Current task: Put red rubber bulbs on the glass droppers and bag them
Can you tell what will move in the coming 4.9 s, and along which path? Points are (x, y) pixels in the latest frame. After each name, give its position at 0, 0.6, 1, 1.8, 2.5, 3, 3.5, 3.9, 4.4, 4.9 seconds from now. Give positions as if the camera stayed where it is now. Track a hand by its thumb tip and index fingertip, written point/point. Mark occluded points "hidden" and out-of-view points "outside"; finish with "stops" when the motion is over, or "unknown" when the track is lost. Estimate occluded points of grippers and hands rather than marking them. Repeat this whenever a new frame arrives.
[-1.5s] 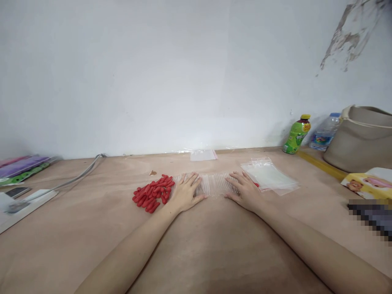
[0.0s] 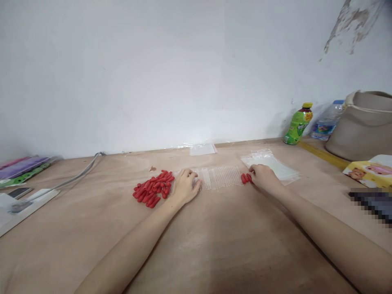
red rubber bulb: (251, 174) (244, 174) (238, 174) (215, 192) (216, 196) (216, 198) (218, 190) (218, 191) (217, 193) (218, 197)
left hand: (200, 180)/(199, 177) (210, 173)/(204, 173) (210, 172)/(204, 172) (196, 195)/(205, 190) (196, 199)/(208, 195) (196, 199)/(209, 196) (199, 197)/(204, 190) (199, 197)/(204, 191) (199, 199)/(207, 194) (200, 199)/(209, 197)
right hand: (253, 172)/(250, 174) (246, 167)/(241, 165) (237, 175)/(231, 171) (217, 194)/(214, 193) (216, 198)/(211, 197) (216, 200)/(212, 199) (215, 193)/(215, 192) (217, 195)/(216, 193) (218, 195)/(215, 196) (219, 198)/(216, 200)

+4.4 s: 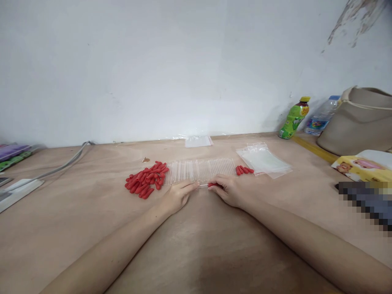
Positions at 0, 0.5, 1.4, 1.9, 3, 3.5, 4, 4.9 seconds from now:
red rubber bulb: (212, 185) (213, 188) (215, 186) (212, 188) (215, 183) (216, 180) (216, 180) (233, 152)
clear glass dropper tube: (202, 186) (203, 188) (203, 187) (201, 188) (203, 185) (203, 183) (203, 183) (236, 166)
right hand: (213, 186)/(209, 187) (213, 189)/(210, 191) (215, 187)/(213, 188) (211, 189)/(212, 190) (211, 187)/(209, 186) (212, 184)/(210, 181) (213, 184)/(215, 181) (227, 150)/(232, 151)

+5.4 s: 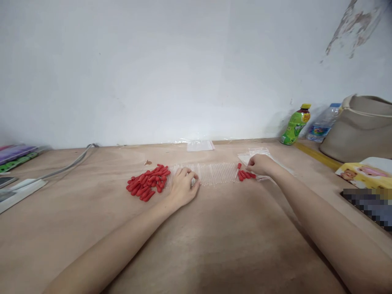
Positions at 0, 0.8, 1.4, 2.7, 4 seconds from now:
red rubber bulb: (252, 175) (252, 173) (213, 186) (212, 192) (217, 184)
clear glass dropper tube: hidden hidden (200, 185) (203, 193) (206, 189)
left hand: (199, 181)/(198, 179) (214, 172)/(207, 170) (193, 190)/(197, 190) (199, 196)/(204, 194) (200, 195)/(204, 191)
right hand: (246, 169)/(249, 170) (251, 172)/(254, 171) (215, 188)/(209, 187) (212, 195)/(206, 194) (212, 188)/(211, 181)

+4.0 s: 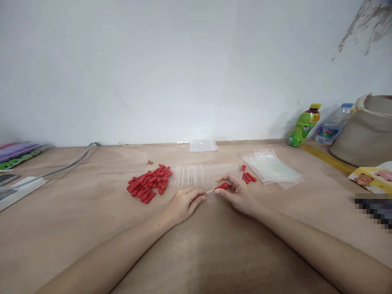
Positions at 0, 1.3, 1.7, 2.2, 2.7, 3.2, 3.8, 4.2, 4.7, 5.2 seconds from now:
red rubber bulb: (222, 187) (243, 168) stops
red rubber bulb: (252, 178) (253, 178) (235, 163) (220, 181) (219, 186) (216, 190) (217, 194) (217, 196) (219, 190) (219, 193)
clear glass dropper tube: (209, 192) (243, 179) stops
left hand: (204, 198)/(208, 194) (199, 190)/(201, 189) (201, 172)/(194, 172) (199, 169)/(197, 170) (197, 192)/(202, 191) (200, 194)/(207, 193) (200, 197)/(208, 196) (201, 198)/(208, 196) (199, 195)/(204, 189) (199, 197)/(203, 195)
right hand: (216, 191)/(216, 183) (250, 176)/(258, 181) (238, 167)/(238, 167) (222, 183)/(220, 183) (221, 189)/(213, 186) (219, 190)/(212, 191) (218, 195)/(214, 196) (218, 199)/(211, 198) (219, 192)/(217, 192) (218, 195)/(218, 196)

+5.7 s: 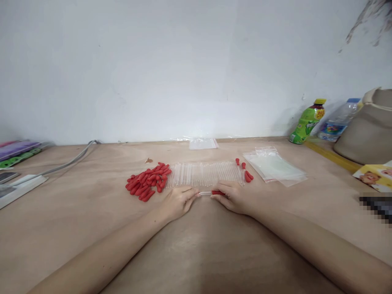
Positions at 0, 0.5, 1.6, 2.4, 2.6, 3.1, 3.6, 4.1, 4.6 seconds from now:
red rubber bulb: (217, 193) (217, 187) (241, 163) stops
red rubber bulb: (250, 176) (250, 176) (251, 175) (221, 181) (220, 185) (221, 185) (220, 185) (219, 189) (218, 193)
clear glass dropper tube: (204, 194) (204, 190) (246, 174) stops
left hand: (199, 196)/(202, 195) (199, 193)/(202, 193) (202, 195)/(205, 192) (196, 173)/(195, 173) (204, 168)/(198, 167) (204, 166)/(199, 168) (199, 191)/(203, 191) (199, 193)/(205, 194) (201, 197)/(206, 202)
right hand: (215, 195)/(214, 197) (213, 192)/(211, 189) (248, 174)/(258, 178) (222, 181)/(220, 176) (221, 188)/(217, 184) (221, 187)/(217, 185) (220, 187)/(215, 183) (218, 192)/(212, 189) (219, 197)/(212, 195)

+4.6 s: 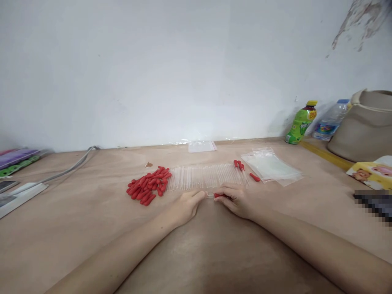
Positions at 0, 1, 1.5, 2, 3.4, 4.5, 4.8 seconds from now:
red rubber bulb: (218, 195) (220, 195) (221, 189) hidden (246, 167) stops
red rubber bulb: (254, 177) (254, 177) (254, 177) (254, 177) (216, 188) (220, 190) (222, 186)
clear glass dropper tube: (209, 195) (207, 196) (208, 193) hidden (247, 179) stops
left hand: (202, 199)/(206, 204) (199, 198)/(204, 199) (202, 197)/(205, 196) (206, 200)/(209, 191) (193, 172)/(185, 171) (196, 172)/(192, 173) (202, 175)/(201, 176)

